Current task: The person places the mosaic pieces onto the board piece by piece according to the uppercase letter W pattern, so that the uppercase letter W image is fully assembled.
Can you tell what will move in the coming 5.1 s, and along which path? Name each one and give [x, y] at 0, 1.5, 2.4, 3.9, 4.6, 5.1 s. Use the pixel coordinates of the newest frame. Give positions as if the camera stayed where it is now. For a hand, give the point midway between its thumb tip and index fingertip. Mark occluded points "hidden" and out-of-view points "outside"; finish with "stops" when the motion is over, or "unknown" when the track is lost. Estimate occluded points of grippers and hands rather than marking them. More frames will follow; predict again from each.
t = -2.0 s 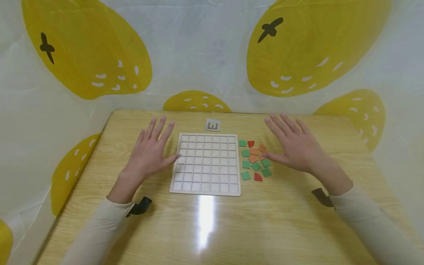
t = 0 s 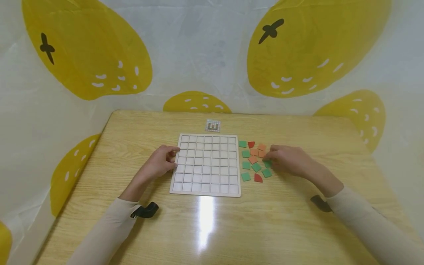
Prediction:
green square tile: [267, 164] [267, 162] [257, 155] [236, 151] [228, 152] [224, 154]
right hand: [275, 164] [273, 165] [263, 158] [240, 153] [232, 154] [229, 155]

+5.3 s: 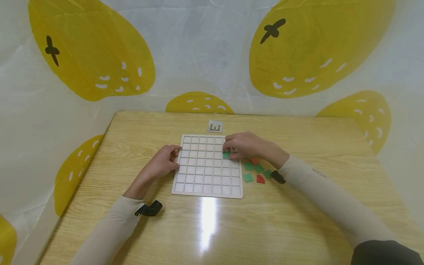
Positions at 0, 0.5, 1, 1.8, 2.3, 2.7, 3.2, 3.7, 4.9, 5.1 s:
orange square tile: [264, 156] [264, 156] [264, 156] [264, 156] [264, 156] [265, 157] [265, 157] [265, 156] [252, 151] [248, 152]
right hand: [232, 156] [242, 152] [256, 153] [269, 157] [274, 160] [274, 160] [274, 161] [274, 159] [259, 155] [254, 156]

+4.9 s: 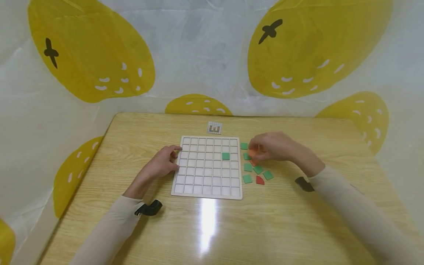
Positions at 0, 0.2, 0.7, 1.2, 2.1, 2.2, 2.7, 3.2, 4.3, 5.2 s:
orange square tile: [252, 153] [247, 154] [238, 156] [233, 157] [226, 162] stops
right hand: [258, 157] [253, 157] [242, 159] [238, 160] [230, 163] [230, 163] [231, 165] [241, 161] [268, 152] [262, 154]

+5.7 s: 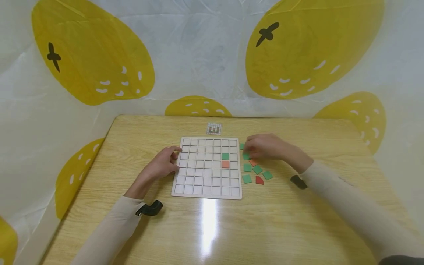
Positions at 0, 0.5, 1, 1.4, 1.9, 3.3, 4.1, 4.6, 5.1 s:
green square tile: [246, 157] [246, 157] [247, 156] [247, 155] [248, 155] [248, 154] [246, 155] [240, 157] [235, 161]
right hand: [252, 156] [252, 158] [252, 158] [253, 158] [253, 158] [254, 157] [251, 157] [245, 160] [240, 163]

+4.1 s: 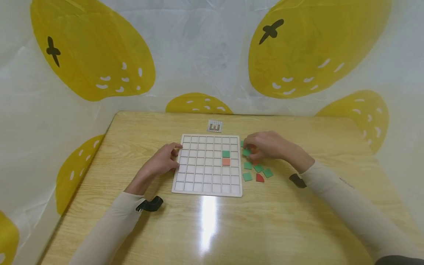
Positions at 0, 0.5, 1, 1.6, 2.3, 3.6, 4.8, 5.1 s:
green square tile: [246, 152] [241, 155] [236, 159] [230, 164] [226, 169] stops
right hand: [252, 155] [246, 158] [241, 161] [235, 167] [231, 171] [236, 171] [263, 174] [265, 177]

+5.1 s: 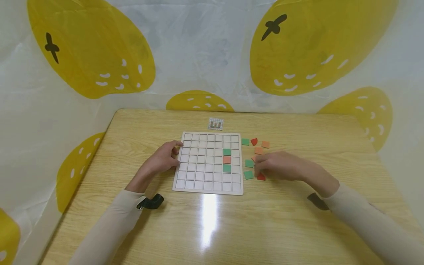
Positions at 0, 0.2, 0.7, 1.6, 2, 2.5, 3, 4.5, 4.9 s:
red quarter-circle tile: [261, 177] [261, 177] [261, 177] [258, 177] [255, 173] [247, 172] [239, 173] [227, 176] [227, 176]
right hand: [267, 176] [267, 177] [265, 179] [264, 179] [262, 176] [253, 173] [245, 174] [232, 175] [236, 174]

